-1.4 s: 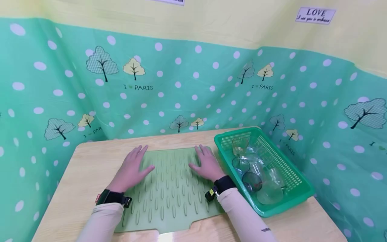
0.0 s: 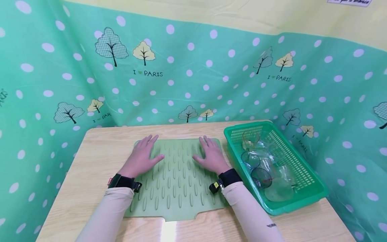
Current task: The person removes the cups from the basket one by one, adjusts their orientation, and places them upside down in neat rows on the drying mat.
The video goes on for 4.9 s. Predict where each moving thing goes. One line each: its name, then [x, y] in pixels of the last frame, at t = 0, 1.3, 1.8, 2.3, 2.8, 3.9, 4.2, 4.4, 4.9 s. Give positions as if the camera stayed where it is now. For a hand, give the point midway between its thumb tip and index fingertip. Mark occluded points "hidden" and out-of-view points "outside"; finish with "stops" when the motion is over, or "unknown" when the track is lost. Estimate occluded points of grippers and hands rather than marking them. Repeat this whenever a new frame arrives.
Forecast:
yellow-tinted glass cup: [250, 140] [250, 140] [249, 140] [249, 140] [255, 130] [177, 141] [177, 143] [174, 144] [157, 140]
right hand: [194, 147] [247, 135] [249, 137] [249, 139] [256, 128] [184, 142] [180, 145] [177, 147] [185, 153]

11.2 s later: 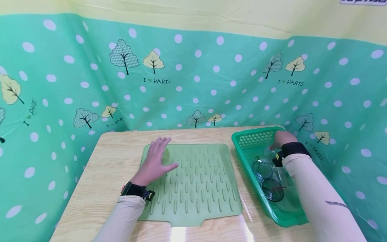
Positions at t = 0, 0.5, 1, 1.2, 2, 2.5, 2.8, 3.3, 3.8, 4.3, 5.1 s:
clear glass tumbler: [270, 152] [270, 152] [270, 152] [270, 152] [271, 151] [250, 135] [217, 144] [199, 153] [194, 150] [183, 148] [185, 154]
left hand: [172, 152] [170, 152] [171, 153] [171, 154] [176, 158] [185, 156] [181, 150] [184, 148] [183, 146] [183, 146] [186, 153]
right hand: [273, 150] [272, 149] [272, 151] [272, 152] [273, 148] [254, 134] [223, 144] [206, 157] [204, 172] [204, 195] [204, 195]

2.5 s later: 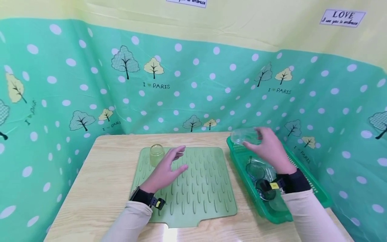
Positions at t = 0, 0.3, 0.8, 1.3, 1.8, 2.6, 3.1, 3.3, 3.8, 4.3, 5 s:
clear glass tumbler: [244, 136] [214, 145] [198, 154] [193, 151] [181, 150] [182, 156] [183, 154] stops
left hand: [184, 156] [181, 151] [184, 148] [182, 147] [181, 148] [184, 154] [185, 150] [183, 149] [182, 147] [163, 136] [158, 143]
right hand: [248, 136] [220, 146] [204, 157] [201, 172] [201, 195] [201, 195] [197, 189] [206, 174] [265, 148] [273, 159] [269, 157]

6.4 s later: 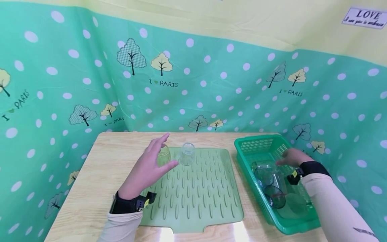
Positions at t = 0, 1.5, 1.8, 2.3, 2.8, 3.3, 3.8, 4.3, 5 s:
clear rounded glass cup: [285, 166] [240, 145] [223, 155] [211, 165] [209, 165] [209, 157] [209, 148] [217, 157] [218, 158]
left hand: [171, 147] [190, 150] [192, 149] [195, 152] [195, 155] [195, 153] [207, 148] [216, 158] [216, 156]
right hand: [280, 161] [245, 150] [228, 159] [215, 171] [215, 172] [216, 173] [209, 205] stops

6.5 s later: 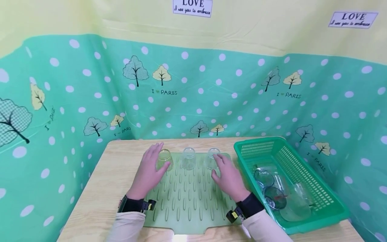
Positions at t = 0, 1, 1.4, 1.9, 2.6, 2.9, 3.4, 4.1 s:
left hand: [164, 154] [163, 155] [163, 155] [165, 156] [165, 155] [166, 154] [162, 153] [150, 150]
right hand: [212, 163] [210, 155] [210, 157] unknown

